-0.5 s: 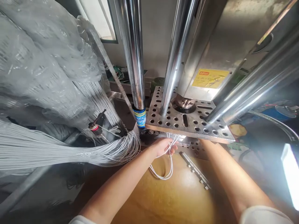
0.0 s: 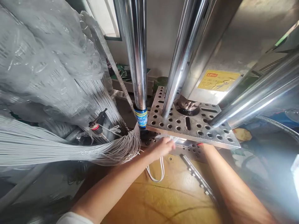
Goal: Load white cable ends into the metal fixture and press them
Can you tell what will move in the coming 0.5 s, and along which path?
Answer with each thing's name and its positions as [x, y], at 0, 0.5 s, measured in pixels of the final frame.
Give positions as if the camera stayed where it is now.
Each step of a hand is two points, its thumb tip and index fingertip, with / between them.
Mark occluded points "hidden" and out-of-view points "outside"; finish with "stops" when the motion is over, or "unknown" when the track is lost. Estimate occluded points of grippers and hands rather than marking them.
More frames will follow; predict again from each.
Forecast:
small bunch of white cables: [157, 167] [138, 173]
left hand: [176, 144]/[175, 152] [132, 140]/[131, 144]

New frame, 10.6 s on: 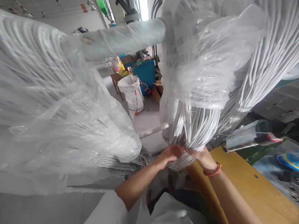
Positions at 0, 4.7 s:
plastic-wrapped white cable bundle: [196, 90] [215, 86]

